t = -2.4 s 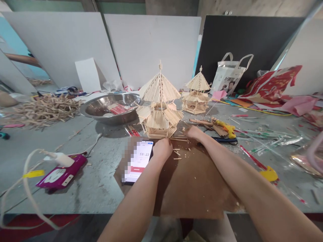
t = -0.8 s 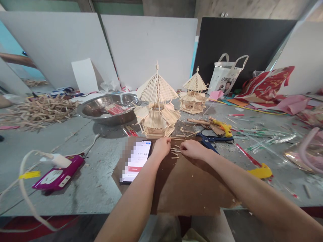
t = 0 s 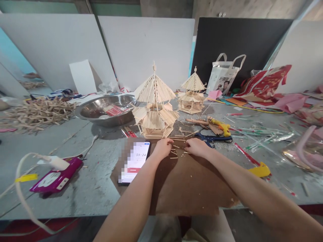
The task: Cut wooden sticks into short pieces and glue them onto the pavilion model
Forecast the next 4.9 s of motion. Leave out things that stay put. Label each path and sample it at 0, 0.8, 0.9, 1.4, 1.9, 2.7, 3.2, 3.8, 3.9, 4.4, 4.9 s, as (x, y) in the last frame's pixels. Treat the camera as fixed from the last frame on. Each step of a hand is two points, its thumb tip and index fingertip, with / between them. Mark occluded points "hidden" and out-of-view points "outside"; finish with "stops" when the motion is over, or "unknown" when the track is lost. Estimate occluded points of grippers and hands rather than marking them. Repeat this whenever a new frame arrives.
right hand: (186, 149)/(187, 149) (181, 148)/(176, 148) (185, 144)/(181, 144) (192, 132)/(189, 132) (189, 127)/(188, 127) (177, 150)/(180, 152) (179, 147)/(182, 150) (199, 130)/(197, 131) (194, 133)/(192, 133) (181, 136)/(180, 136) (189, 131)/(187, 131)

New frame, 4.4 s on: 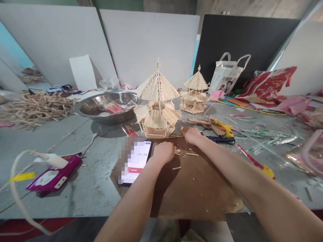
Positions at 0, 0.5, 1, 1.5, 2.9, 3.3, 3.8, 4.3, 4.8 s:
left hand: (174, 147)/(171, 149) (171, 149)/(176, 147) (171, 149)/(175, 142) (173, 149)/(175, 147) (172, 150)/(174, 148) (172, 149)/(176, 145) (173, 148)/(177, 142) (171, 146)/(175, 144) (176, 154)/(175, 153)
right hand: (183, 136)/(182, 136) (192, 131)/(189, 131) (192, 141)/(190, 140) (179, 144)/(179, 139) (178, 144)/(176, 142) (178, 142)/(177, 140) (202, 138)/(200, 136) (195, 153)/(195, 155) (196, 153)/(194, 153)

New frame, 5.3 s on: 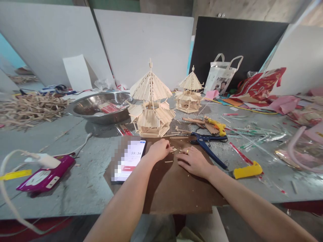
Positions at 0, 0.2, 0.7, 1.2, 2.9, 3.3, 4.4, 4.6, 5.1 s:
long wooden stick: (179, 138) (179, 138) (179, 138) (184, 140) (190, 166) (196, 167) (200, 171) (197, 164) (196, 164)
short wooden stick piece: (169, 161) (169, 161) (169, 161) (169, 161) (151, 149) hidden hidden hidden hidden
left hand: (171, 148)/(169, 149) (170, 145)/(170, 146) (166, 142)/(168, 143) (180, 145)/(179, 142) (191, 164)/(194, 156) (192, 167)/(191, 165) (196, 171)/(194, 172) (193, 165)/(191, 167) (191, 164)/(189, 165)
right hand: (179, 162)/(176, 158) (172, 164)/(172, 162) (184, 138)/(183, 138) (193, 141)/(193, 142) (154, 150)/(154, 150) (171, 144)/(171, 144) (186, 147)/(184, 148) (187, 144)/(186, 147) (188, 146)/(187, 148)

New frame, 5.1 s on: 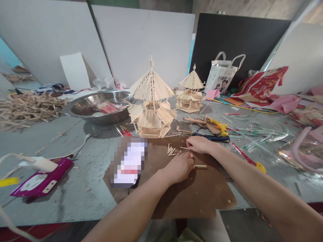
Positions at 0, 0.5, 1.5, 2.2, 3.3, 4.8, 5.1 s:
long wooden stick: (199, 166) (200, 168) (200, 169) (194, 148) (193, 150) (189, 153) (189, 151)
left hand: (194, 166)/(192, 167) (195, 168)/(192, 168) (196, 168)/(193, 170) (191, 151)/(192, 158) (192, 154)/(190, 161) (189, 155)/(192, 156) (187, 156)/(193, 151)
right hand: (190, 148)/(189, 149) (189, 145)/(187, 145) (190, 136)/(189, 137) (196, 141)/(194, 145) (199, 143)/(197, 143) (177, 138)/(175, 136) (182, 136)/(180, 134)

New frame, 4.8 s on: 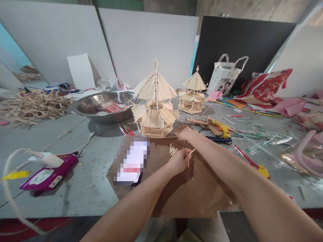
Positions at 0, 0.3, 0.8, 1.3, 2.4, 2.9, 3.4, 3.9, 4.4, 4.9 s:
blue-handled cutting pliers: (204, 137) (204, 137) (204, 137) (204, 137) (204, 137) (220, 146) (217, 155) (211, 151) stops
long wooden stick: (191, 153) (191, 151) (193, 149) (206, 171) stops
long wooden stick: hidden hidden (193, 139) (203, 155) (193, 147) stops
left hand: (191, 155)/(194, 156) (189, 156)/(195, 152) (196, 163)/(197, 153) (196, 159)/(195, 153) (189, 153)/(189, 158) (189, 152)/(190, 158) (189, 151)/(189, 157) (190, 155)/(188, 157) stops
right hand: (179, 138)/(177, 137) (184, 136)/(182, 134) (202, 139)/(200, 140) (208, 154)/(206, 156) (219, 147)/(216, 140) (219, 152)/(219, 155) (223, 165)/(220, 165) (219, 162)/(209, 154) (220, 160)/(210, 151) (218, 158)/(210, 151)

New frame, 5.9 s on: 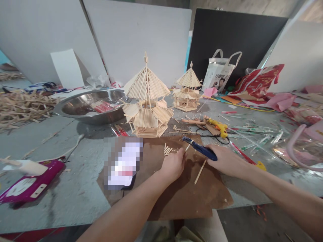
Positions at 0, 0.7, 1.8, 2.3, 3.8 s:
blue-handled cutting pliers: (204, 151) (204, 150) (199, 151) (196, 148) hidden
long wooden stick: (188, 147) (188, 147) (183, 148) (182, 147) (182, 143)
left hand: (185, 155)/(183, 157) (185, 155)/(183, 157) (180, 155)/(179, 158) (180, 155)/(180, 153) (181, 146)/(182, 148)
right hand: (208, 157)/(203, 152) (208, 158)/(204, 154) (203, 161)/(204, 162) (190, 154)/(201, 160) unknown

